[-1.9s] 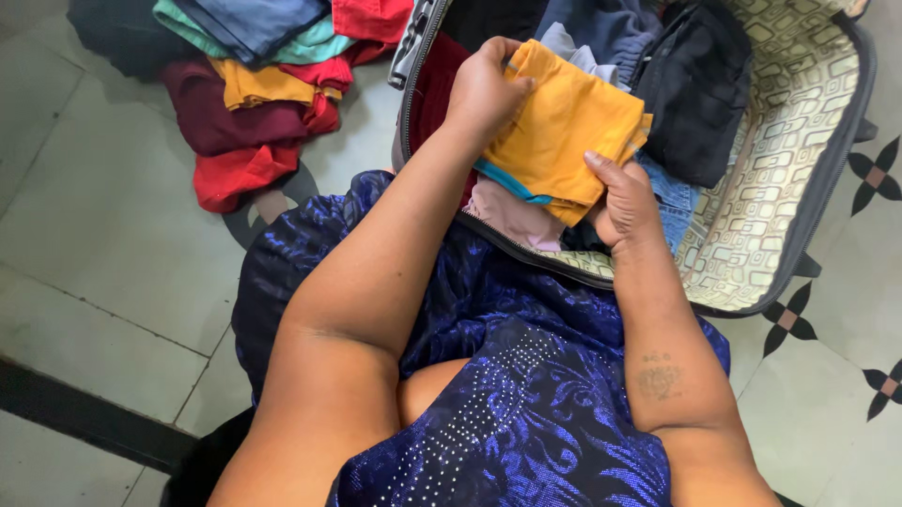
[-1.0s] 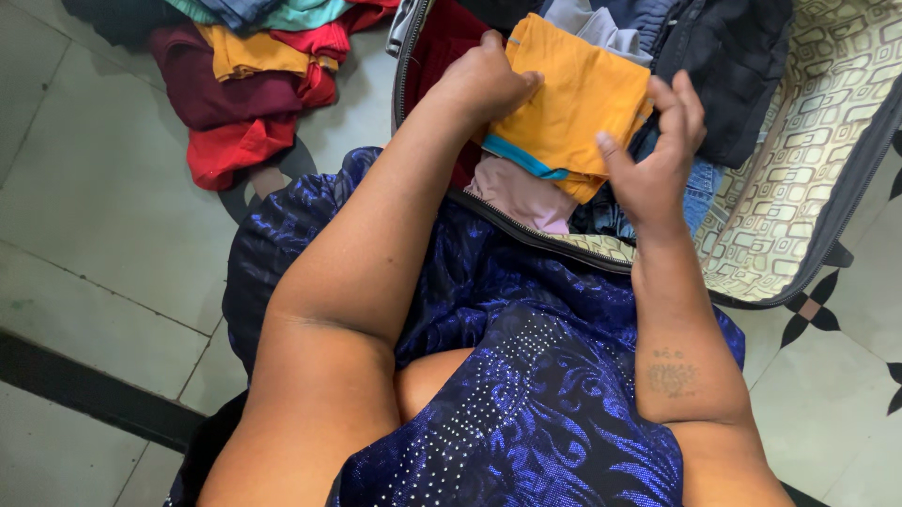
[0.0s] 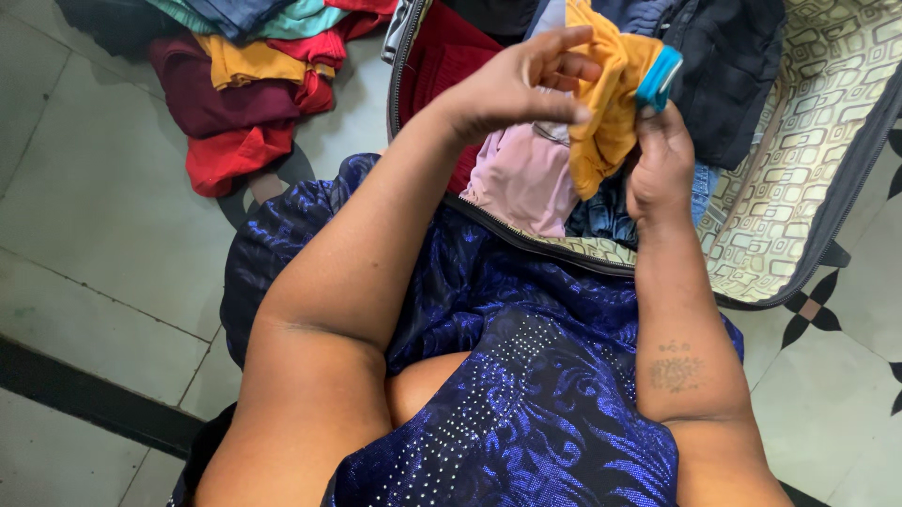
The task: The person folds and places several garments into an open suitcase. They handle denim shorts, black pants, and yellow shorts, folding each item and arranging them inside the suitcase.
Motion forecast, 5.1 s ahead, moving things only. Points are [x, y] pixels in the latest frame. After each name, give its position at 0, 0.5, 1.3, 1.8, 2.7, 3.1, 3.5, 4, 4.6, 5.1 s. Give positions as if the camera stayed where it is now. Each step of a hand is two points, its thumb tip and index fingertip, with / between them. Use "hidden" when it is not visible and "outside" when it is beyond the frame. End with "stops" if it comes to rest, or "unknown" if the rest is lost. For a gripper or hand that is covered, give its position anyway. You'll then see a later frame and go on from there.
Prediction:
yellow shorts with turquoise waistband: [615, 93] [607, 94] [596, 101] [608, 99] [601, 103] [596, 102] [595, 95] [597, 96] [531, 96] [525, 93]
left hand: [585, 116]/[586, 24] [569, 120]/[587, 25] [537, 76]/[538, 28] [530, 85]/[517, 10] [539, 104]/[537, 54] [545, 111]/[531, 59] [569, 107]/[534, 69] [538, 102]/[522, 80] [394, 54]/[368, 56] [377, 50]/[353, 56]
right hand: [645, 108]/[631, 88] [645, 114]/[635, 93] [736, 107]/[700, 88] [700, 121]/[725, 89] [593, 158]/[611, 144] [563, 170]/[588, 143] [556, 155]/[567, 126] [532, 177]/[535, 140] [626, 129]/[637, 110] [624, 126]/[634, 112]

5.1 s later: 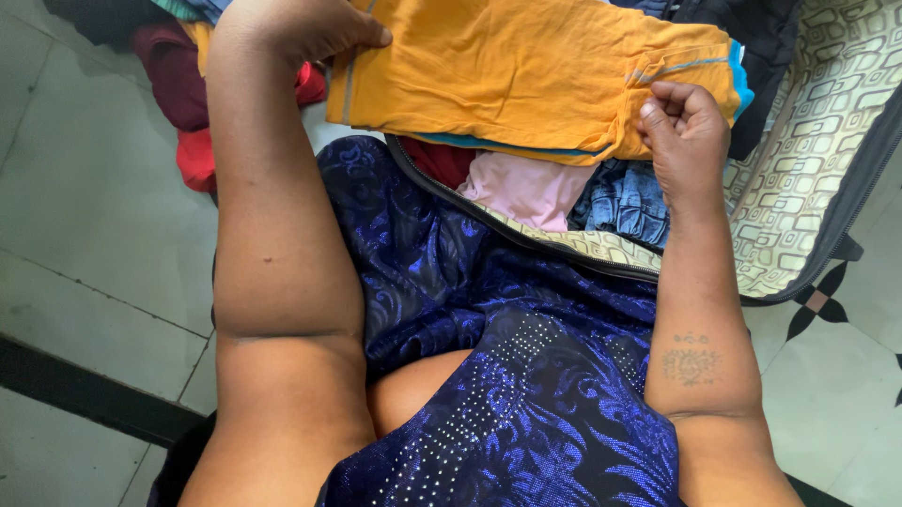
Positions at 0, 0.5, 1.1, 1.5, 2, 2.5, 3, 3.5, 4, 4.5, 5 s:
yellow shorts with turquoise waistband: [536, 76] [527, 76] [519, 79] [525, 83] [528, 79] [525, 76] [523, 75] [525, 78] [577, 90] [607, 97] [614, 98]
left hand: [381, 38]/[357, 45] [382, 43]/[357, 51] [384, 50]/[371, 34] [383, 52]/[373, 30] [383, 43]/[371, 19] [381, 44]/[373, 18] [381, 44]/[373, 16] [381, 43]/[374, 18] [500, 58]/[481, 24] [542, 83]/[526, 51] [582, 98]/[568, 69]
right hand: [643, 106]/[654, 91] [686, 100]/[704, 70] [651, 100]/[642, 64] [685, 139]/[668, 132] [682, 196]/[680, 170] [702, 120]/[701, 101] [648, 112]/[705, 57] [602, 116]/[666, 51] [603, 118]/[665, 54] [721, 98]/[750, 80] [705, 117]/[731, 118]

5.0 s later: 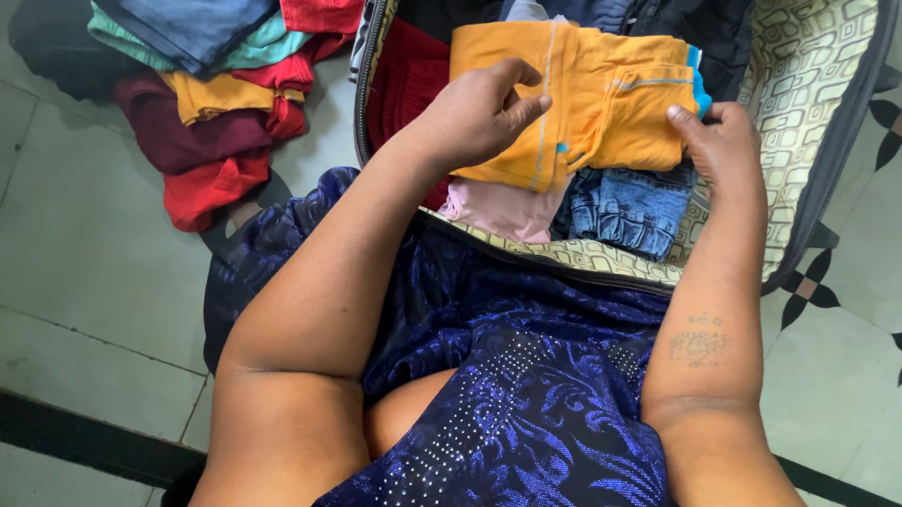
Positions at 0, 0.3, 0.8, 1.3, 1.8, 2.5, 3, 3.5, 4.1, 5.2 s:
yellow shorts with turquoise waistband: [578, 101] [576, 97] [582, 98] [530, 97] [513, 109] [612, 81] [525, 122] [529, 123] [540, 159] [532, 169]
left hand: [541, 106]/[526, 79] [539, 129]/[535, 101] [551, 72]/[550, 94] [512, 86]/[504, 69] [463, 87]/[435, 59] [512, 61]/[505, 12] [491, 53]/[483, 58] [494, 126]/[475, 101] [494, 146]/[500, 108] [471, 132]/[450, 124]
right hand: [670, 112]/[697, 111] [661, 116]/[681, 118] [631, 125]/[656, 91] [578, 130]/[585, 106] [572, 131]/[587, 106] [603, 143]/[638, 85] [583, 178]/[574, 158] [591, 133]/[605, 122] [616, 95]/[616, 91] [586, 84]/[593, 91]

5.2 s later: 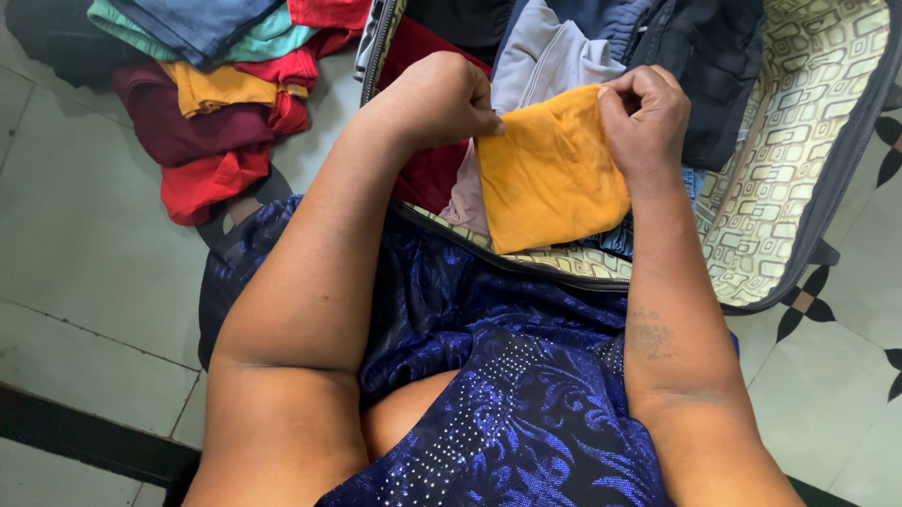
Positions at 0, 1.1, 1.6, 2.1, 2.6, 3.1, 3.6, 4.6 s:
yellow shorts with turquoise waistband: [550, 169] [546, 169] [550, 166] [556, 178] [606, 178] [587, 162] [570, 152] [553, 146]
left hand: [491, 131]/[470, 121] [496, 145]/[482, 116] [526, 131]/[523, 84] [573, 169]/[563, 113] [574, 101]/[570, 136] [567, 131]/[564, 97] [531, 147]/[518, 117] [528, 83]/[531, 97]
right hand: [608, 87]/[615, 93] [570, 115]/[579, 93] [585, 226]/[593, 155] [573, 227]/[566, 164] [658, 183]/[636, 147] [617, 167]/[609, 145] [601, 169]/[602, 140] [611, 175]/[592, 171]

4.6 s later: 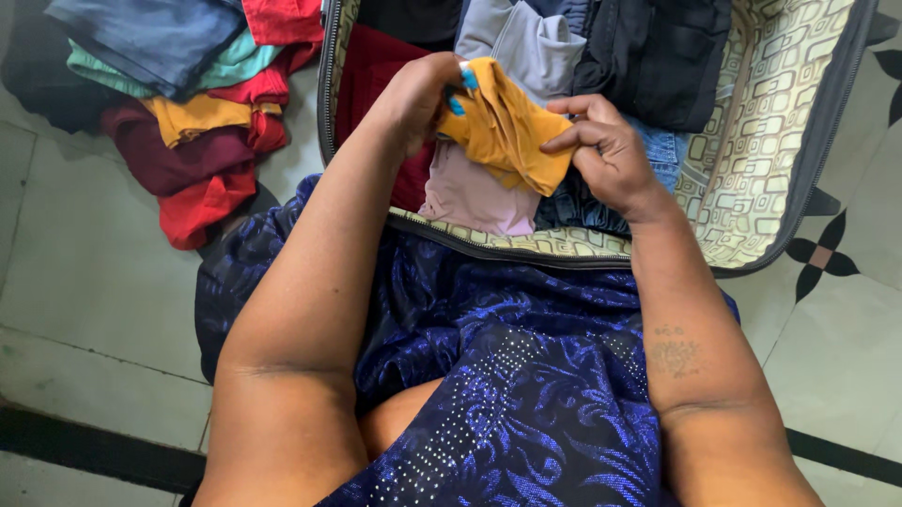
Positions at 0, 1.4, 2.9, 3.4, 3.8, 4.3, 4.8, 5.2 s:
yellow shorts with turquoise waistband: [507, 127] [666, 105] [685, 168] [693, 159] [691, 169] [685, 174] [682, 171] [664, 160]
left hand: [470, 65]/[477, 79] [657, 104]/[610, 29] [654, 208]/[689, 176] [676, 198]/[671, 179] [670, 188]/[695, 141] [658, 196]/[688, 140] [665, 189]/[690, 148] [655, 168]/[664, 141]
right hand: [572, 148]/[550, 147] [668, 148]/[680, 121] [737, 140]/[747, 118] [736, 137]/[745, 114] [732, 137]/[734, 115] [724, 142]/[724, 120] [702, 145]/[703, 125] [667, 137]/[665, 120]

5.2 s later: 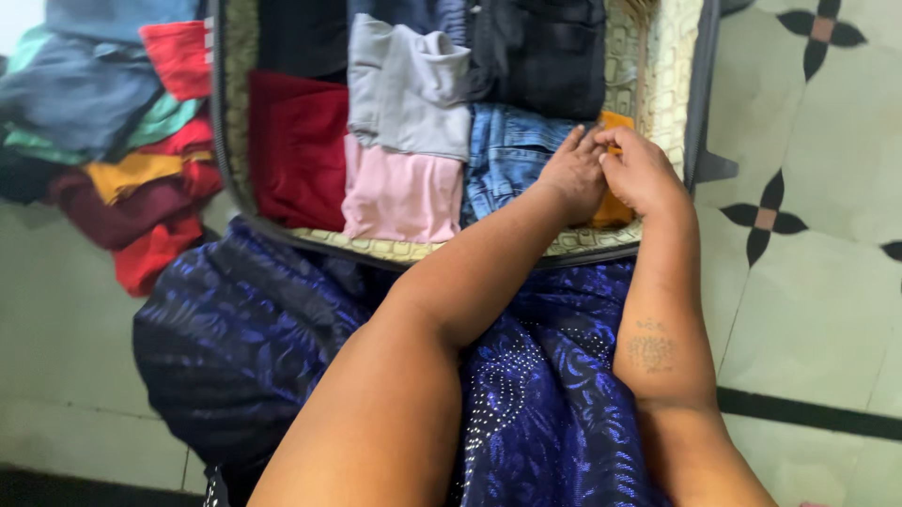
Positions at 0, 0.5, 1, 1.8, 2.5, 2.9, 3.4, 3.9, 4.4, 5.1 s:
stack of blue and mint green clothes: [92, 92] [92, 92] [92, 92] [92, 92] [92, 92] [130, 122] [120, 124] [115, 123] [91, 106] [83, 144]
left hand: [602, 185]/[611, 155] [530, 160]/[531, 111] [358, 142]/[333, 92] [276, 117]/[266, 89] [148, 61]/[156, 65] [117, 36]/[130, 61] [124, 25]/[113, 59] [106, 35]/[121, 59] [26, 127]/[53, 125] [5, 163]/[24, 163]
right hand: [605, 155]/[603, 137] [513, 142]/[501, 123] [295, 145]/[280, 126] [224, 109]/[211, 97] [167, 169]/[143, 152] [159, 191]/[128, 180] [148, 199]/[112, 185] [153, 192]/[119, 180] [167, 184]/[140, 172] outside

